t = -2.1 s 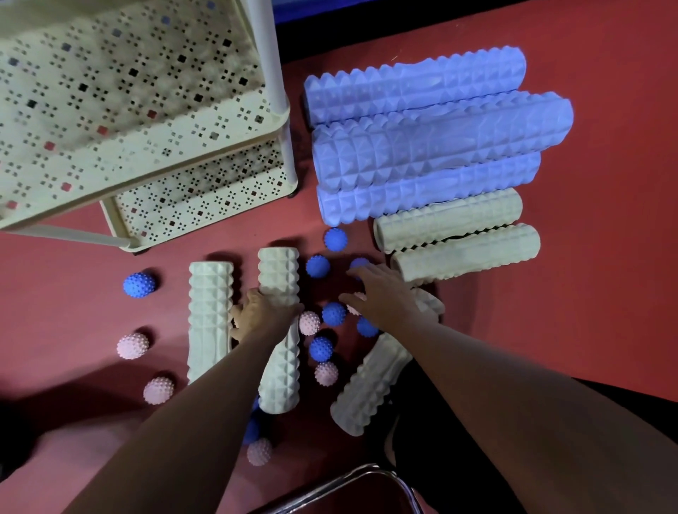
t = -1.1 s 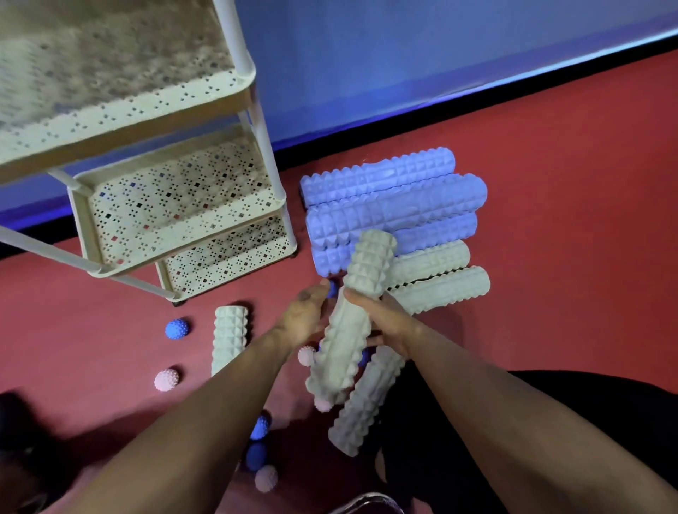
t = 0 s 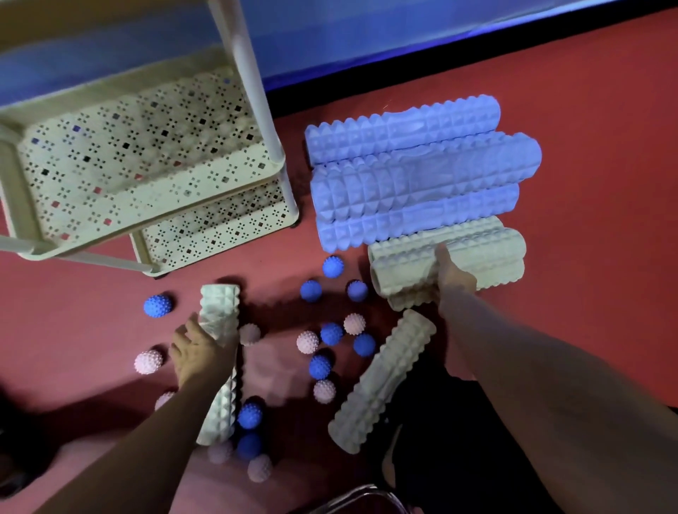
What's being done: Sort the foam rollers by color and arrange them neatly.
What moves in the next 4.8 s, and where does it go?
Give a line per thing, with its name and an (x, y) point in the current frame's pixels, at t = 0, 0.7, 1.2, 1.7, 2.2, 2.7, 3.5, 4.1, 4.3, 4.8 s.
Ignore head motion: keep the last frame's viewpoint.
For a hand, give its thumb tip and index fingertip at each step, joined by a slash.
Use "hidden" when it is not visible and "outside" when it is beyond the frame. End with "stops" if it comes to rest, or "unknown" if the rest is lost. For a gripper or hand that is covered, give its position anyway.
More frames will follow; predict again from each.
white foam roller: (381, 382) (375, 379) (429, 348) (457, 314) (459, 314) (455, 325) stops
white foam roller: (219, 364) (219, 364) (219, 364) (219, 364) (219, 364) (215, 362) (260, 375) (449, 330) (466, 308) (459, 302)
left hand: (238, 335)/(195, 321) (266, 352)/(244, 322) (369, 357)/(350, 349) (420, 337)/(415, 333) (329, 326)/(312, 317) (237, 380)/(205, 372) (248, 420)/(241, 355) (362, 372)/(352, 332) (353, 359)/(343, 328) (357, 346)/(340, 329)
right hand: (435, 242)/(436, 276) (359, 339)/(403, 359) (438, 315)/(455, 348) (449, 302)/(455, 319) (414, 316)/(449, 339) (302, 372)/(318, 340) (273, 410)/(248, 343) (443, 365)/(424, 305) (457, 331)/(451, 287) (462, 324)/(459, 293)

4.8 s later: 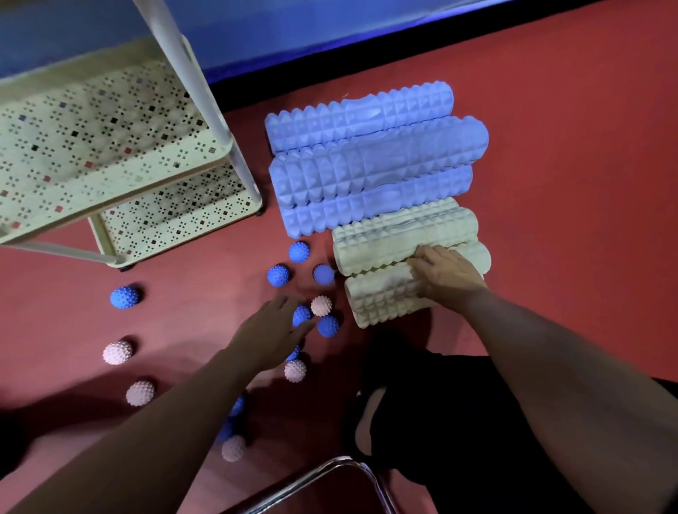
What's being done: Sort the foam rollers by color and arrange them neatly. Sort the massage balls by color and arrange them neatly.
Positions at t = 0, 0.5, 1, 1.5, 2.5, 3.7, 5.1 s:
pink spiky massage ball: (118, 352) (118, 352) (118, 352) (118, 352) (118, 352) (118, 352) (208, 329)
pink spiky massage ball: (140, 393) (140, 393) (140, 393) (140, 393) (140, 393) (140, 393) (214, 353)
pink spiky massage ball: (194, 434) (194, 434) (194, 434) (194, 434) (206, 414) (227, 309) (227, 309)
blue spiky massage ball: (237, 404) (237, 404) (237, 404) (237, 404) (228, 396) (244, 300) (246, 300)
blue spiky massage ball: (226, 429) (226, 429) (226, 429) (226, 429) (223, 423) (239, 323) (241, 323)
left hand: (314, 320)/(302, 308) (252, 372)/(241, 339) outside/(103, 477) (144, 506)/(127, 470) (211, 409)/(209, 401) (209, 331)/(210, 313) (213, 325)/(205, 327)
right hand: (418, 298)/(416, 269) (330, 334)/(330, 290) (174, 503)/(162, 420) (187, 505)/(185, 431) (214, 408)/(223, 388) (244, 327)/(253, 293) (223, 350)/(235, 339)

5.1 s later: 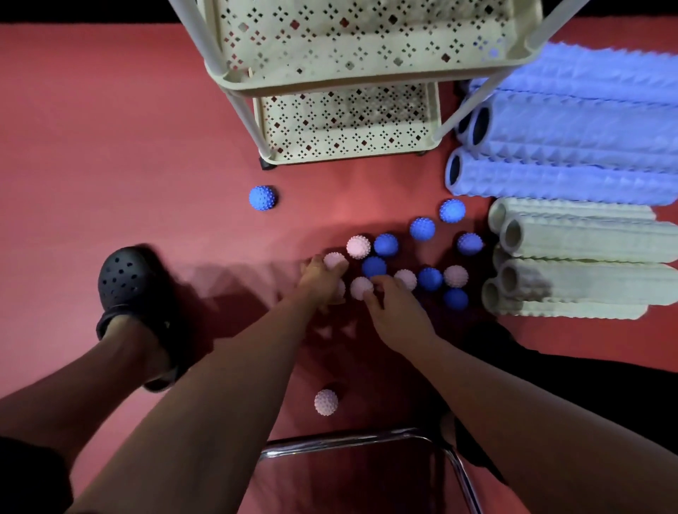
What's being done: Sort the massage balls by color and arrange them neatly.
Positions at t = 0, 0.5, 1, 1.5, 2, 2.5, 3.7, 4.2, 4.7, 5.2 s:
blue spiky massage ball: (262, 197) (262, 197) (265, 196) (389, 249) (411, 258) (406, 259) stops
pink spiky massage ball: (335, 262) (349, 269) stops
pink spiky massage ball: (326, 402) (326, 402) (326, 402) (326, 402) (326, 402) (330, 404) (384, 297) stops
pink spiky massage ball: (408, 332) (408, 332) (408, 332) (408, 332) (408, 332) (408, 332) (410, 333) (442, 315) (438, 253) (433, 250)
left hand: (350, 260)/(327, 258) (348, 265)/(338, 256) (276, 210)/(274, 197) (387, 269)/(390, 243) (338, 348)/(326, 336) (346, 394)/(334, 369) (384, 297)/(384, 303) (396, 295)/(383, 320) (397, 261)/(382, 254) (384, 259)/(372, 245)
right hand: (368, 291)/(374, 283) (367, 295)/(372, 285) (364, 272)/(367, 258) (388, 251)/(396, 248) (408, 269)/(420, 249) (412, 279)/(420, 255) (409, 324)/(419, 329) (437, 311)/(444, 316) (434, 252)/(441, 251) (444, 221)/(447, 195)

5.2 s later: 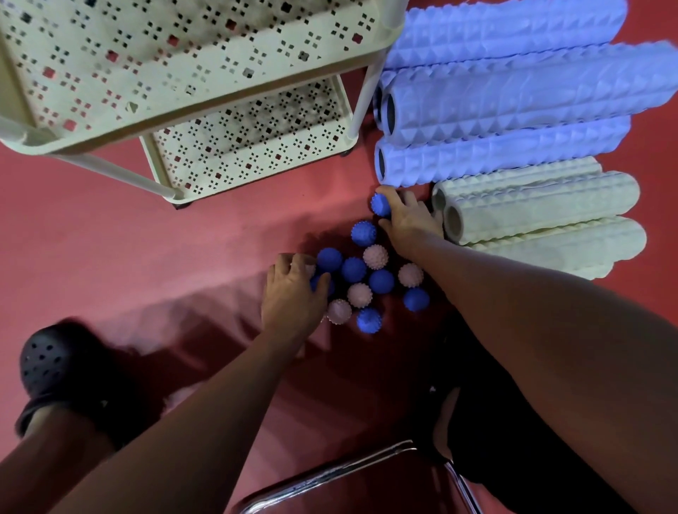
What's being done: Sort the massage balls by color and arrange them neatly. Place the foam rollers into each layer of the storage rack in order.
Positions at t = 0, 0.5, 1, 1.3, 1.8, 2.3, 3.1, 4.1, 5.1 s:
blue spiky massage ball: (381, 203) (383, 210) (361, 211) (300, 225) (285, 236) (311, 242) stops
blue spiky massage ball: (423, 233) (429, 228) (405, 213) (341, 209) (336, 221) (333, 233) stops
blue spiky massage ball: (416, 299) (416, 299) (416, 299) (416, 299) (416, 299) (416, 299) (407, 295) (390, 307) (391, 306)
left hand: (324, 279)/(310, 266) (325, 283)/(311, 272) (321, 268)/(307, 262) (281, 234)/(289, 215) (291, 237)/(288, 221) (296, 245)/(312, 228) (296, 271)/(298, 253) (318, 283)/(322, 270) unknown
right hand: (385, 220)/(381, 191) (383, 220)/(391, 204) (364, 222)/(371, 205) (302, 234)/(300, 211) (336, 216)/(332, 211) (348, 233)/(344, 222) (396, 304)/(414, 260) (404, 304)/(414, 274) unknown

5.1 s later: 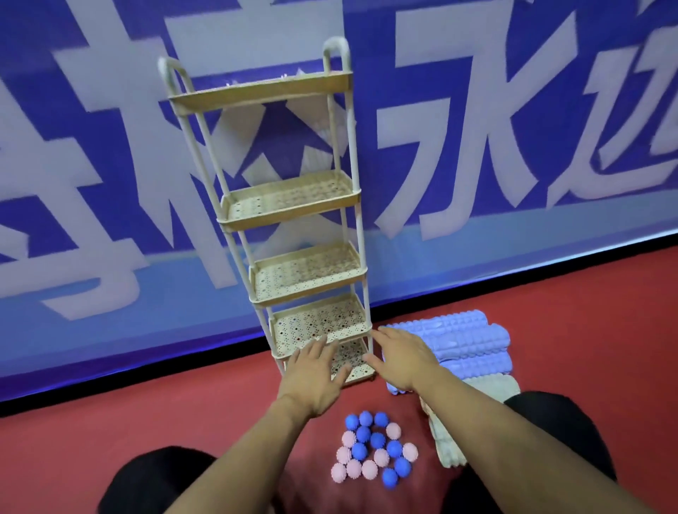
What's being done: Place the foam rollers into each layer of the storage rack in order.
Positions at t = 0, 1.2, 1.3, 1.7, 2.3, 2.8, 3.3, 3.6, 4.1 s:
blue foam roller: (453, 341) (453, 341) (453, 341) (448, 347) (452, 351) (417, 376) (352, 382) (343, 380) (376, 376)
left hand: (349, 361)/(336, 335) (402, 336)/(392, 320) (403, 342)/(393, 327) (411, 360)/(399, 337) (412, 359)/(400, 334) (350, 380)/(352, 343) (270, 409)/(271, 360) (266, 405)/(266, 356) (292, 388)/(276, 370)
right hand: (364, 353)/(370, 327) (429, 326)/(436, 315) (433, 337)/(438, 324) (439, 355)/(446, 344) (433, 345)/(441, 326) (413, 387)/(407, 352) (383, 412)/(381, 365) (366, 404)/(373, 368) (382, 391)/(399, 357)

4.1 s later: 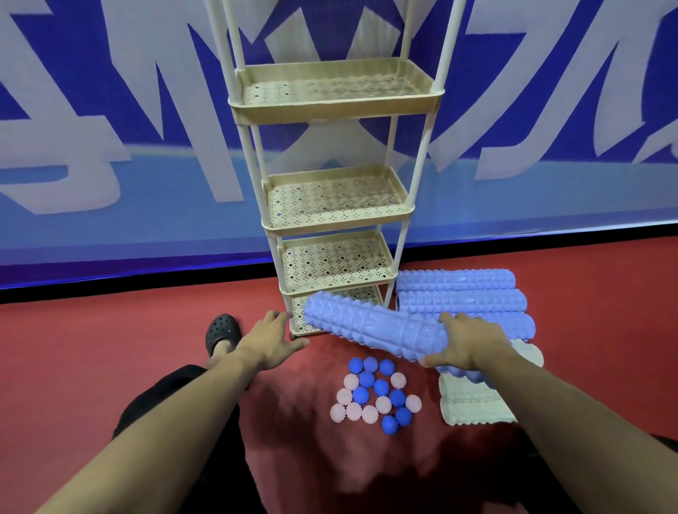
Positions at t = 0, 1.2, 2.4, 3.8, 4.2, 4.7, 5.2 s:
blue foam roller: (400, 334) (327, 294) (323, 284) (319, 283) (327, 285) (336, 282) (336, 282)
left hand: (308, 340)/(289, 313) (326, 299)/(328, 302) (341, 309)/(332, 313) (278, 329)/(259, 289) (291, 333)/(282, 298) (312, 320)/(293, 293) (308, 310)/(298, 292)
right hand: (420, 362)/(439, 322) (344, 318)/(356, 290) (369, 314)/(379, 290) (342, 308)/(357, 309) (350, 307)/(361, 303) (374, 316)/(385, 305) (368, 319)/(378, 294)

